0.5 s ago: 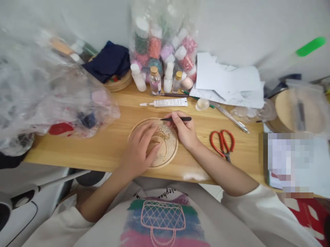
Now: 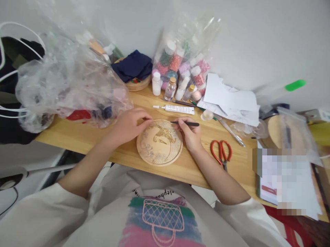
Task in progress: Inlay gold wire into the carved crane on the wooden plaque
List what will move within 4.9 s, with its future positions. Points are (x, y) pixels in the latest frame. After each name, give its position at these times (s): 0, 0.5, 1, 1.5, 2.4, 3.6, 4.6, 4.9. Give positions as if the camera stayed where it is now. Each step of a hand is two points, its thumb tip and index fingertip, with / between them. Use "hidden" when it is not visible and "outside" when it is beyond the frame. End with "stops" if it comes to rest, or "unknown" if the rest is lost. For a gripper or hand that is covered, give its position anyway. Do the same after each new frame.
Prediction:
left hand: (152, 120)/(152, 123) (171, 122)/(171, 126) (171, 124)/(171, 127) (170, 123)/(169, 126) (171, 124)/(168, 128) (171, 123)/(169, 126) (172, 123)/(171, 126) (172, 123)/(171, 127)

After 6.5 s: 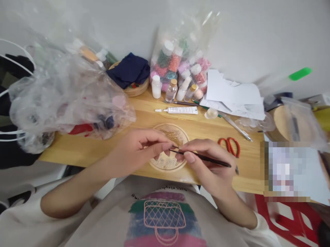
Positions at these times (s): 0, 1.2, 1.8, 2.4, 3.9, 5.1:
black tweezers: (201, 157) (158, 183) (159, 174) (161, 174) (165, 181) (174, 180)
left hand: (171, 145)/(172, 154) (133, 170)/(139, 177) (136, 161)/(142, 167) (139, 160)/(143, 168) (141, 165)/(143, 177) (146, 165)/(144, 170)
right hand: (183, 154)/(182, 150) (150, 180)/(147, 178) (150, 173)/(145, 169) (151, 175)/(147, 168) (159, 177)/(156, 173) (167, 176)/(166, 173)

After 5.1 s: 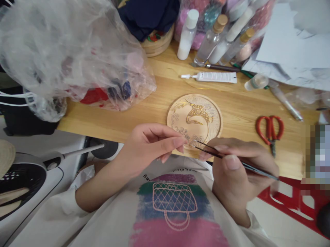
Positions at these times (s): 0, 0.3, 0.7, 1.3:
black tweezers: (237, 161) (232, 162) (229, 165) hidden
left hand: (185, 141)/(184, 146) (192, 146)/(194, 146) (192, 147)/(192, 148) (168, 123)/(159, 129)
right hand: (219, 156)/(223, 153) (215, 159)/(215, 153) (202, 160)/(208, 153) unknown

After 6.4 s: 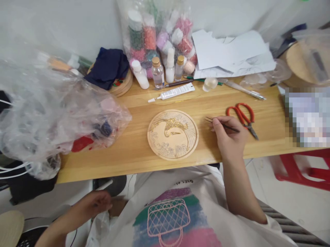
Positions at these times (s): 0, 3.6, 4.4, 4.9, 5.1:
black tweezers: (223, 125) (213, 123) (208, 118) stops
right hand: (212, 119)/(212, 122) (209, 122)/(207, 115) (202, 128)/(204, 121) (194, 130)/(194, 124) (193, 126)/(189, 120)

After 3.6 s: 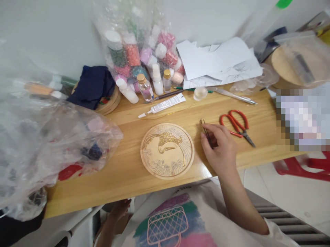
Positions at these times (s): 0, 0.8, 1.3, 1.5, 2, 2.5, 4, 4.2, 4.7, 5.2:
right hand: (204, 134)/(201, 127) (197, 142)/(198, 134) (189, 144)/(188, 137) (187, 140)/(183, 133) (181, 162)/(178, 138) (175, 161)/(172, 136) (174, 157)/(171, 133) (173, 158)/(169, 133) (173, 157)/(170, 134) (173, 156)/(169, 137)

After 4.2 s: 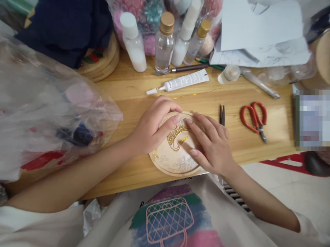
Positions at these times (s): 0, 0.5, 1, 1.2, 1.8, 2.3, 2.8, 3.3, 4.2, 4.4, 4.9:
red-handled scissors: (255, 120) (255, 120) (255, 120) (255, 120) (255, 120) (255, 120) (255, 120) (255, 120) (255, 117) (263, 116) (271, 105)
thin gold wire: (186, 95) (186, 95) (186, 95) (186, 95) (186, 95) hidden hidden hidden (179, 135) (188, 128) (246, 96)
left hand: (181, 116)/(184, 116) (180, 116)/(184, 116) (179, 117)/(184, 115) (180, 117)/(184, 115) (179, 116)/(184, 115) (175, 117)/(182, 110) (199, 99)/(203, 95) (208, 96)/(207, 99) (169, 148)/(175, 140) (178, 136)/(182, 134) (234, 92)/(214, 120)
right hand: (189, 150)/(187, 120) (188, 149)/(187, 121) (188, 148)/(184, 125) (188, 148)/(185, 124) (187, 147)/(185, 123) (196, 141)/(198, 126) (211, 138)/(208, 139) (244, 157)/(237, 159) (247, 118)/(249, 114) (250, 112)/(248, 113) (231, 105)/(230, 107)

